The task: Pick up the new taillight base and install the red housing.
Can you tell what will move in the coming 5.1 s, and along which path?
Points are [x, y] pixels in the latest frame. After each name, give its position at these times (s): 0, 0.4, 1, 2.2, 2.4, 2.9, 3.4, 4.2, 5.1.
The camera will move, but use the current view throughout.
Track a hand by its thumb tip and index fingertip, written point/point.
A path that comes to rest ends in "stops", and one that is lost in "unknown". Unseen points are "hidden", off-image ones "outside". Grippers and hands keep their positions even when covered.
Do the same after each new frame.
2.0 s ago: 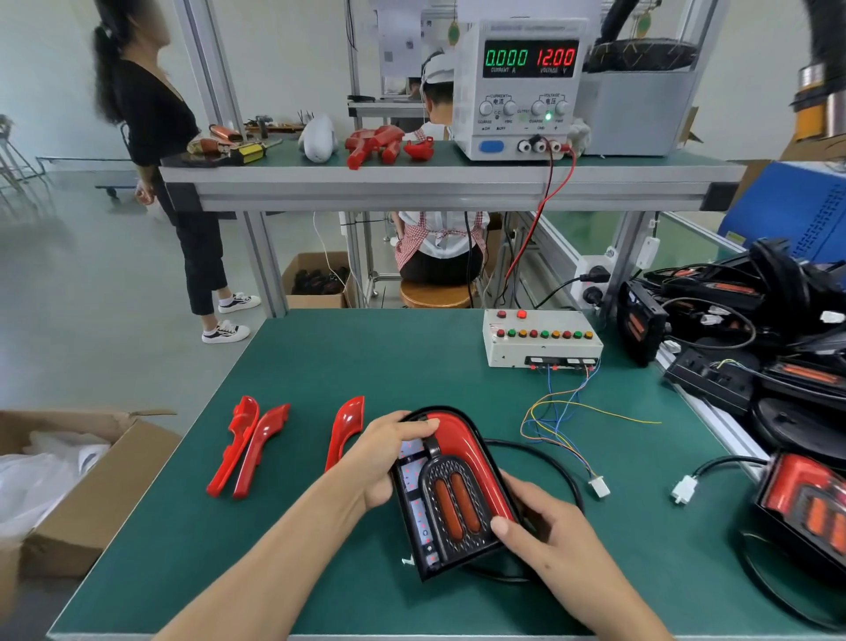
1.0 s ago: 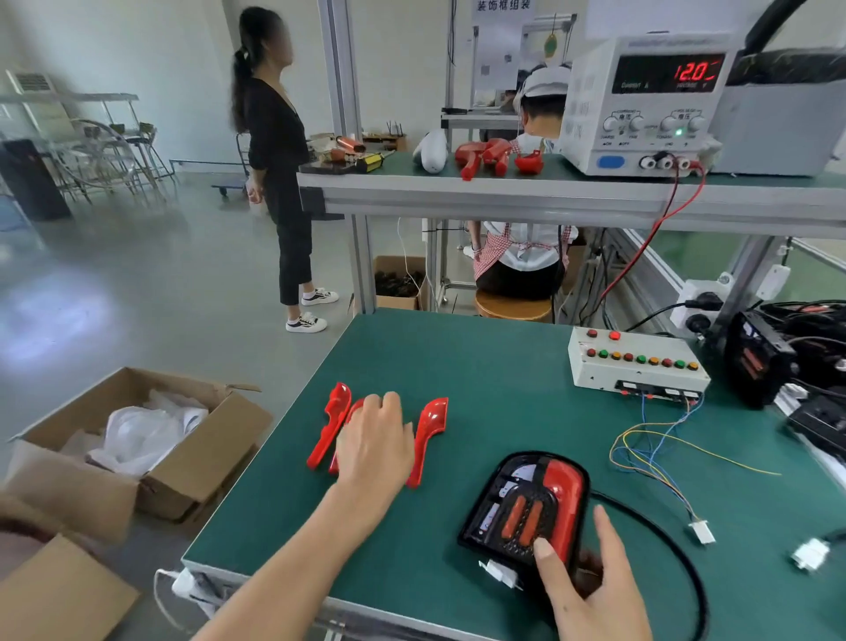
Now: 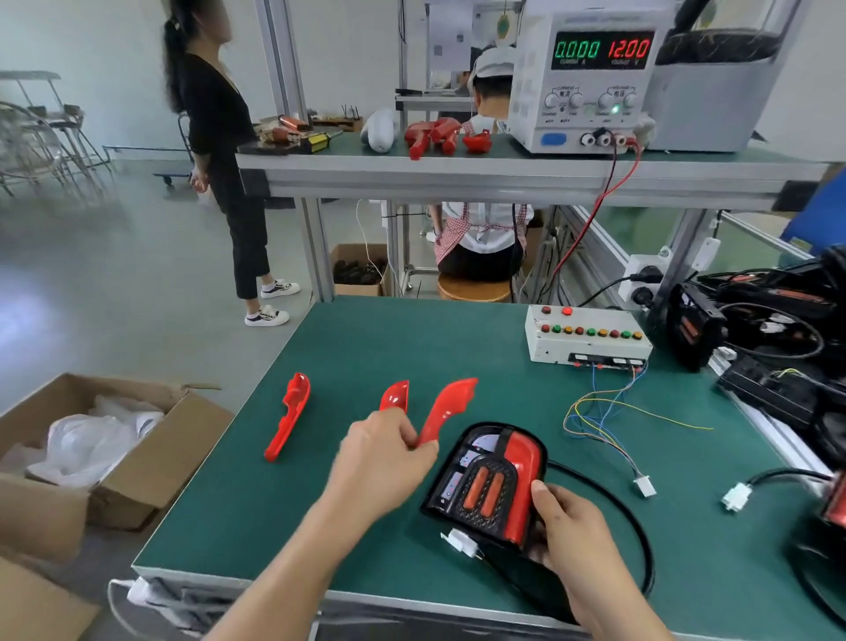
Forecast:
black and red taillight with cable: [486, 485] [501, 477] [503, 477] [515, 471] [509, 466] [483, 454] [492, 471] [498, 480] [504, 481]
curved red housing piece: [439, 414] [474, 435] [474, 445] [487, 438] [482, 431] [465, 422] [479, 437] [487, 445] [495, 445]
left hand: [430, 439]/[412, 451] [472, 453]/[447, 461] [476, 482]/[452, 484] [466, 465]/[468, 469] [455, 457]/[471, 462] [428, 424]/[447, 424] [440, 431]/[458, 423] [462, 435]/[465, 424] [468, 433]/[469, 427]
right hand: [533, 492]/[511, 500] [539, 489]/[524, 477] [541, 491]/[529, 474] [557, 491]/[543, 470] [545, 487]/[532, 468] [518, 479]/[514, 504] [513, 413]/[514, 389] [510, 429]/[508, 424] [513, 429]/[514, 427]

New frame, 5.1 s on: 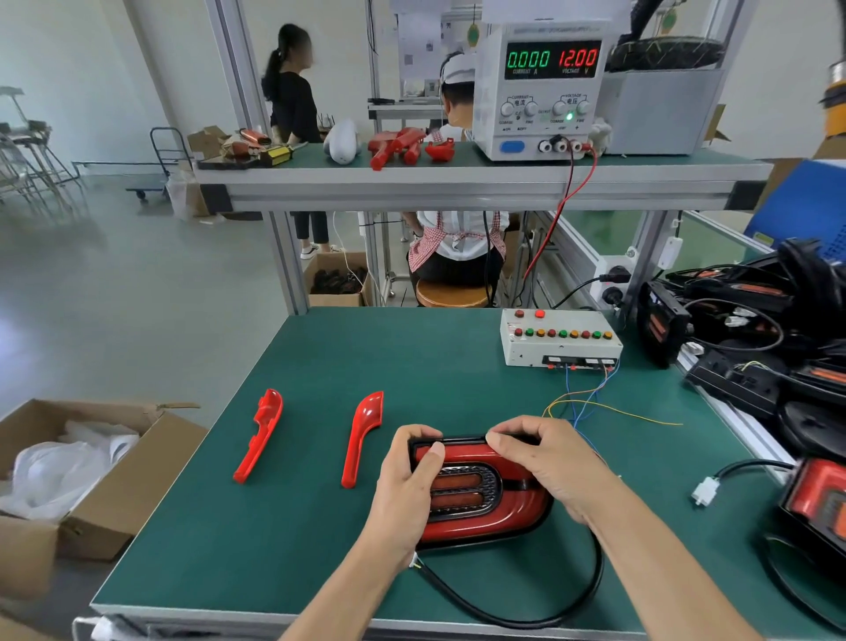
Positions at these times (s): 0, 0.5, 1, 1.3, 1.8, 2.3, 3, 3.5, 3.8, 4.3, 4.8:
curved red housing piece: [468, 453] [473, 455] [491, 465] [494, 459] [486, 447] [485, 446] [481, 448] [474, 444] [470, 434] [462, 446] [458, 451]
left hand: [438, 443]/[440, 437] [491, 447]/[455, 443] [499, 431]/[460, 442] [474, 438]/[461, 445] [467, 411]/[457, 420] [466, 410]/[452, 434] [467, 402]/[439, 448] [475, 399]/[439, 443] [449, 431]/[420, 457] [425, 445]/[432, 482] [418, 460]/[427, 492]
right hand: [483, 437]/[484, 435] [484, 431]/[484, 433] [478, 430]/[483, 434] [503, 437]/[492, 427] [500, 432]/[493, 444] [495, 427]/[486, 442] [482, 432]/[483, 444] [501, 436]/[490, 437] [526, 424]/[513, 426] [525, 429]/[503, 434] [519, 425]/[503, 434]

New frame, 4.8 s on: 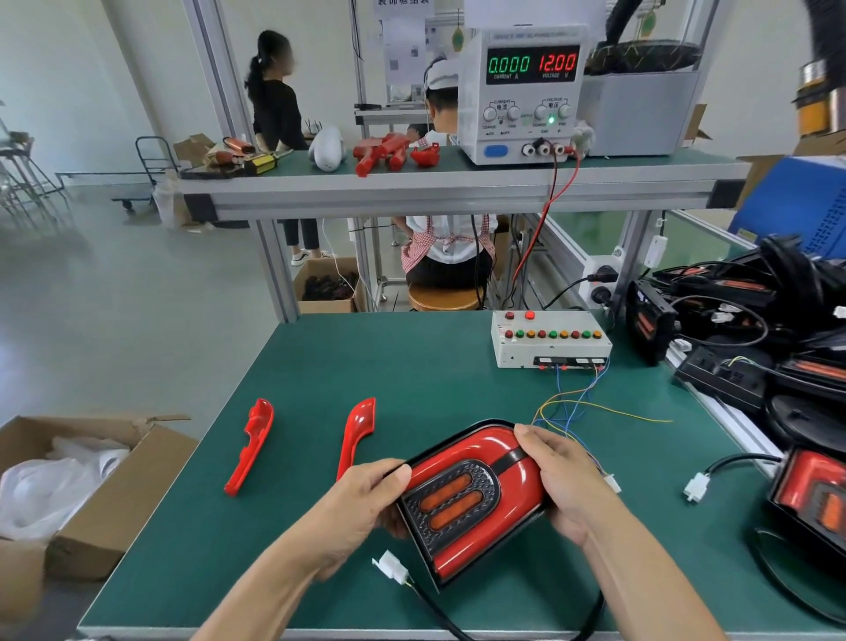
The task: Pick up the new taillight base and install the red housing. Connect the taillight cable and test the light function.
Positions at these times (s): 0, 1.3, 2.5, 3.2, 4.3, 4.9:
black and red taillight with cable: [471, 500] [451, 462] [431, 466] stops
curved red housing piece: [451, 456] [423, 449] [408, 455] stops
white test connector with colored wires: [612, 484] [612, 484] [618, 487] [615, 465] [605, 447] [595, 455]
left hand: [411, 466]/[420, 499] [411, 482]/[429, 497] [614, 474]/[602, 492] [612, 452]/[605, 465] [603, 444]/[634, 454] [596, 453]/[635, 465]
right hand: [511, 428]/[495, 437] outside/[425, 627] [639, 485]/[638, 506] [627, 484]/[624, 502] [607, 466]/[611, 491] [595, 469]/[593, 494]

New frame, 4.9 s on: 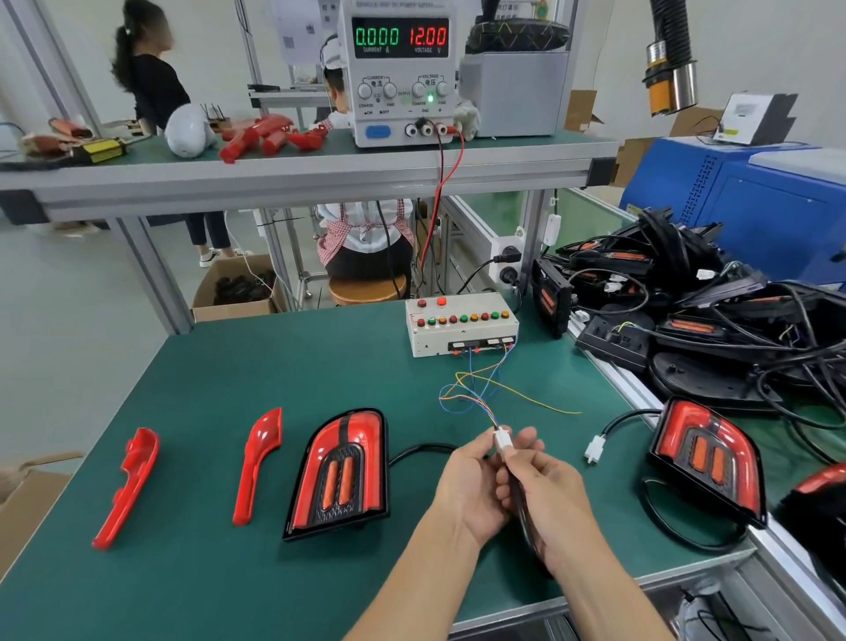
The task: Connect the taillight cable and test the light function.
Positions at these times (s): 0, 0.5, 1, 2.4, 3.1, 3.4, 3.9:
black and red taillight with cable: [340, 473] [340, 473] [345, 471] [421, 432] [425, 432] stops
curved red housing piece: [313, 467] [313, 467] hidden [393, 411] [397, 411] stops
white test connector with colored wires: [501, 435] [481, 443] [462, 452] stops
left hand: [503, 433]/[536, 439] [455, 432]/[444, 406] [394, 334]/[409, 341] [400, 349]/[421, 315] [410, 338]/[437, 307] [417, 341]/[445, 314] [416, 341]/[444, 315]
right hand: [503, 449]/[501, 474] [492, 463]/[490, 473] [383, 461]/[387, 501] [439, 468]/[430, 450] [441, 465]/[431, 452] [445, 468]/[431, 459] [448, 467]/[437, 455]

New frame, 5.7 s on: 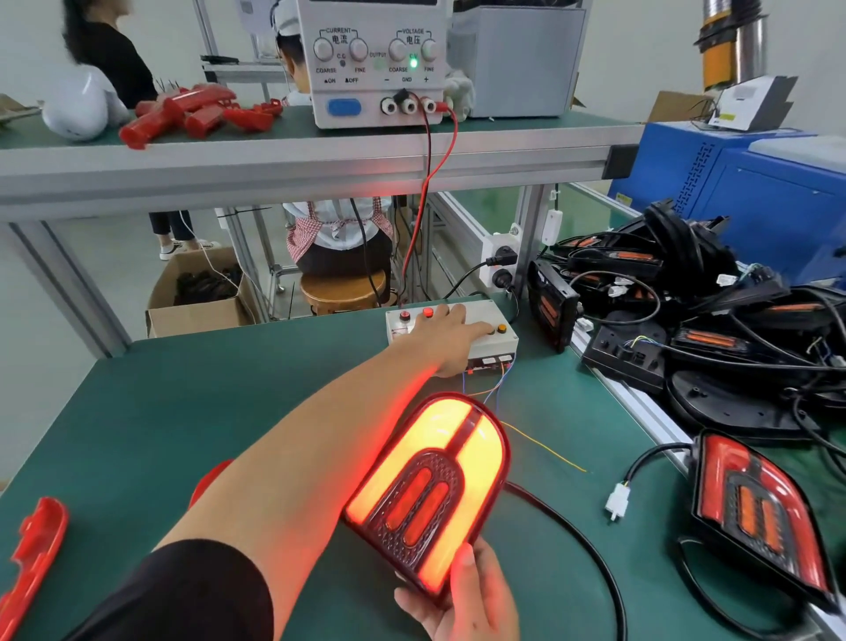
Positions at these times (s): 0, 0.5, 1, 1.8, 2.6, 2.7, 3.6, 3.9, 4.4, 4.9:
black and red taillight with cable: hidden hidden [361, 531] [340, 584] [335, 577] [335, 577] [335, 577] [335, 577] [335, 577] [339, 569]
curved red housing piece: hidden hidden [323, 516] [295, 607] [304, 563] stops
white test connector with colored wires: [462, 524] [462, 524] [462, 524] [462, 524] [487, 467] [488, 467] [474, 478] [473, 473] hidden hidden
left hand: [452, 352]/[487, 322] [456, 354]/[489, 321] [426, 339]/[443, 319] [428, 458]/[445, 456] [447, 470]/[468, 504] [464, 458]/[503, 491] [474, 474]/[504, 489] [459, 466]/[513, 477] outside [262, 505]/[274, 510]

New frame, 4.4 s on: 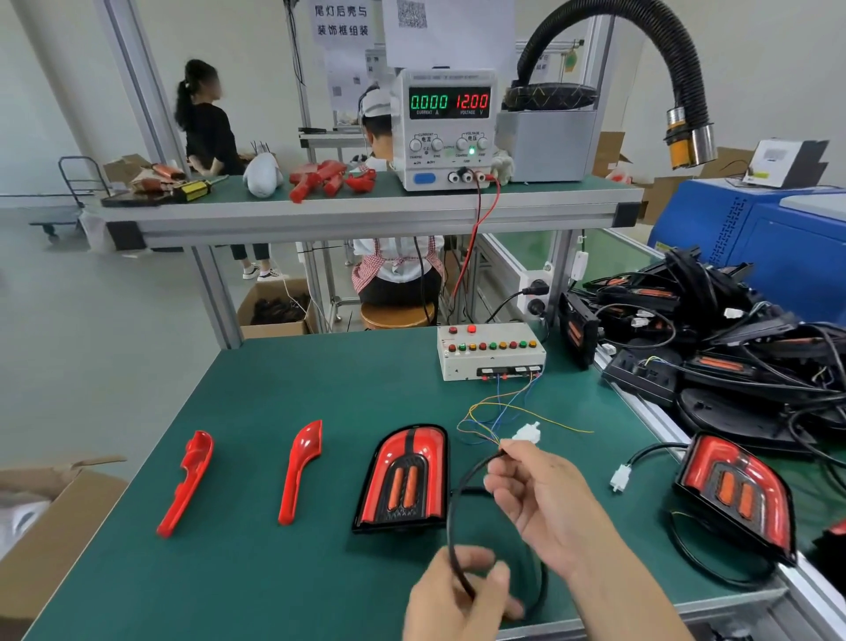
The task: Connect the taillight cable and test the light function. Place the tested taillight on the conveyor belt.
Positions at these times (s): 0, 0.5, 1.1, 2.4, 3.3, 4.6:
black and red taillight with cable: [403, 478] [402, 481] [407, 476] [410, 509] [607, 431] [783, 484]
curved red housing piece: [379, 470] [379, 473] [384, 463] [370, 501] [575, 405] [756, 448]
left hand: [497, 563]/[495, 562] [354, 431]/[363, 432] [380, 482]/[363, 493] [334, 461]/[348, 458] [537, 420]/[576, 441] [735, 441]/[716, 455]
right hand: [495, 445]/[491, 461] [454, 451]/[462, 466] [465, 438]/[465, 450] [445, 467]/[432, 498] [682, 427]/[654, 456] [807, 534]/[843, 521]

